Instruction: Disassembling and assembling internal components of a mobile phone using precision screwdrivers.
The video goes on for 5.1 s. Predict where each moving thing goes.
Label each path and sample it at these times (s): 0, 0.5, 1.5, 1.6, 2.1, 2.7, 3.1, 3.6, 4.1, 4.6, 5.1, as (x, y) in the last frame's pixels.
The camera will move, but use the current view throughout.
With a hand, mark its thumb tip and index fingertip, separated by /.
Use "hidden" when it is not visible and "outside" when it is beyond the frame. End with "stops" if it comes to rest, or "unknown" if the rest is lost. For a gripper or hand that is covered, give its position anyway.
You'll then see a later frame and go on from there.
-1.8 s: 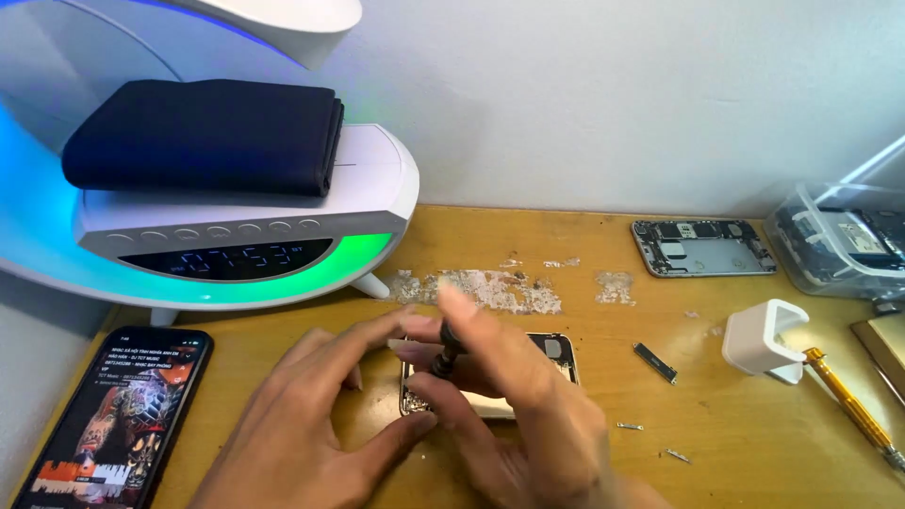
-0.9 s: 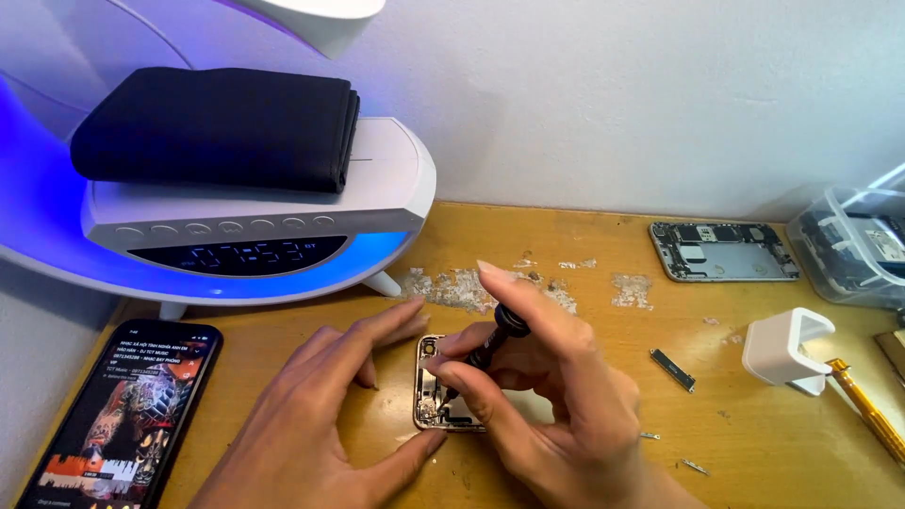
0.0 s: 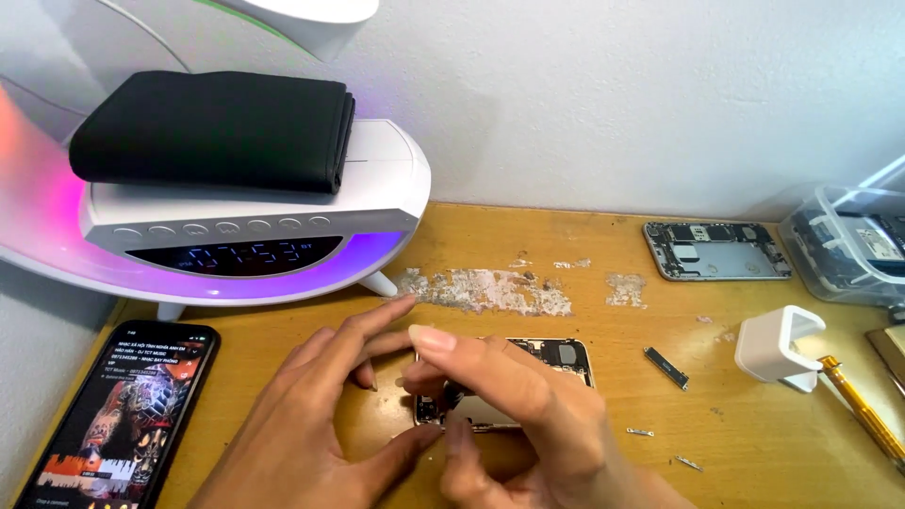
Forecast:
black precision screwdriver: (451, 394) (457, 386) (463, 384) (467, 381) (452, 401) (486, 353) (485, 357) (496, 347) (508, 331) (499, 333) (494, 334)
left hand: (426, 431)/(414, 297) (429, 432)/(417, 301) (435, 438)/(432, 335) (437, 436)/(439, 344) (448, 451)/(441, 405) (437, 426)/(431, 417) (415, 427)/(421, 392) (424, 434)/(426, 406) (411, 408)/(409, 402) (383, 379)/(406, 361) (374, 362)/(401, 347)
right hand: (445, 408)/(438, 335) (454, 391)/(445, 329) (447, 389)/(460, 324) (428, 386)/(459, 319) (447, 396)/(440, 325) (446, 380)/(510, 264) (448, 374)/(502, 278) (457, 361)/(532, 256) (474, 339)/(545, 245) (468, 350)/(527, 256) (464, 355)/(518, 261)

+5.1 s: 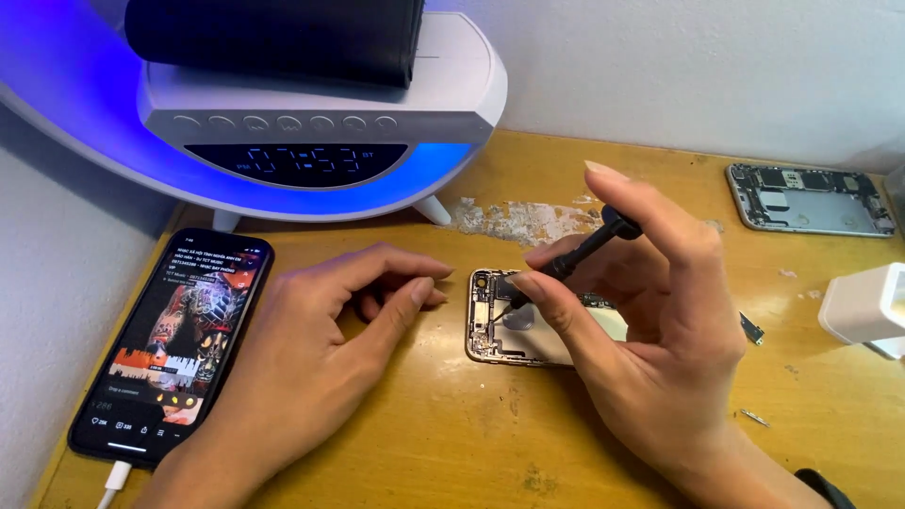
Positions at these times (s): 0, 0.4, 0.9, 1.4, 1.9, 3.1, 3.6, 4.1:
black precision screwdriver: (564, 264) (561, 273) (553, 290) (572, 269) (571, 264) (558, 276) (546, 291) (543, 281)
left hand: (429, 288)/(455, 276) (464, 322)/(472, 301) (464, 324)/(470, 304) (486, 362)/(488, 336) (458, 346)/(457, 336) (454, 358)/(456, 343) (461, 335)/(472, 325) (483, 348)/(503, 305)
right hand: (527, 285)/(603, 183) (515, 296)/(605, 198) (507, 310)/(583, 210) (526, 290)/(627, 173) (533, 276)/(617, 184) (512, 298)/(598, 211) (517, 312)/(568, 228) (501, 314)/(558, 211)

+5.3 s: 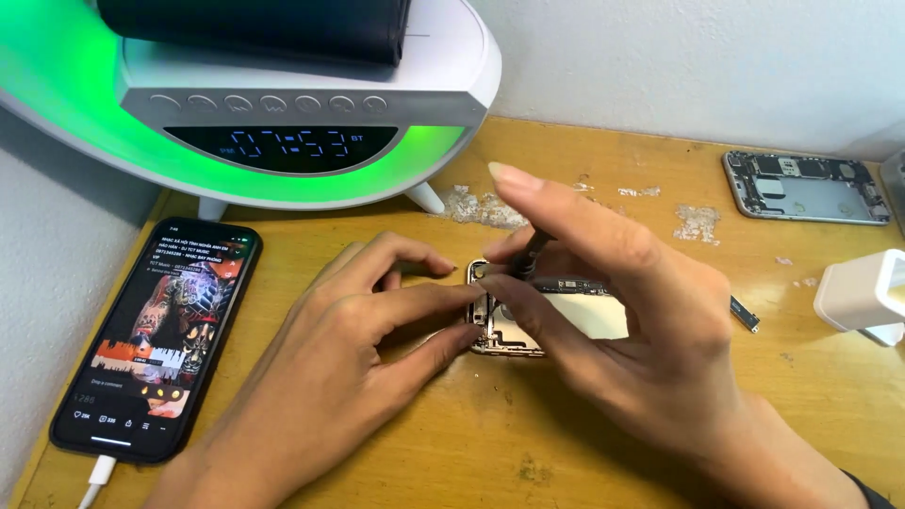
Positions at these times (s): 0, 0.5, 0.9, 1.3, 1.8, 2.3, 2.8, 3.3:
black precision screwdriver: (525, 264) (545, 253) (551, 250) (575, 234) (576, 233) (586, 223) stops
left hand: (475, 338)/(491, 294) (468, 330)/(478, 319) (466, 326)/(467, 305) (492, 333)/(476, 305) (500, 325)/(481, 312) (498, 318)/(482, 306) (481, 297)/(473, 302) (498, 318)/(475, 317)
right hand: (492, 283)/(526, 186) (499, 277)/(589, 155) (507, 266)/(581, 160) (542, 231)/(617, 136) (540, 235)/(616, 131) (563, 211)/(637, 118) (573, 200)/(647, 115) (569, 203)/(637, 118)

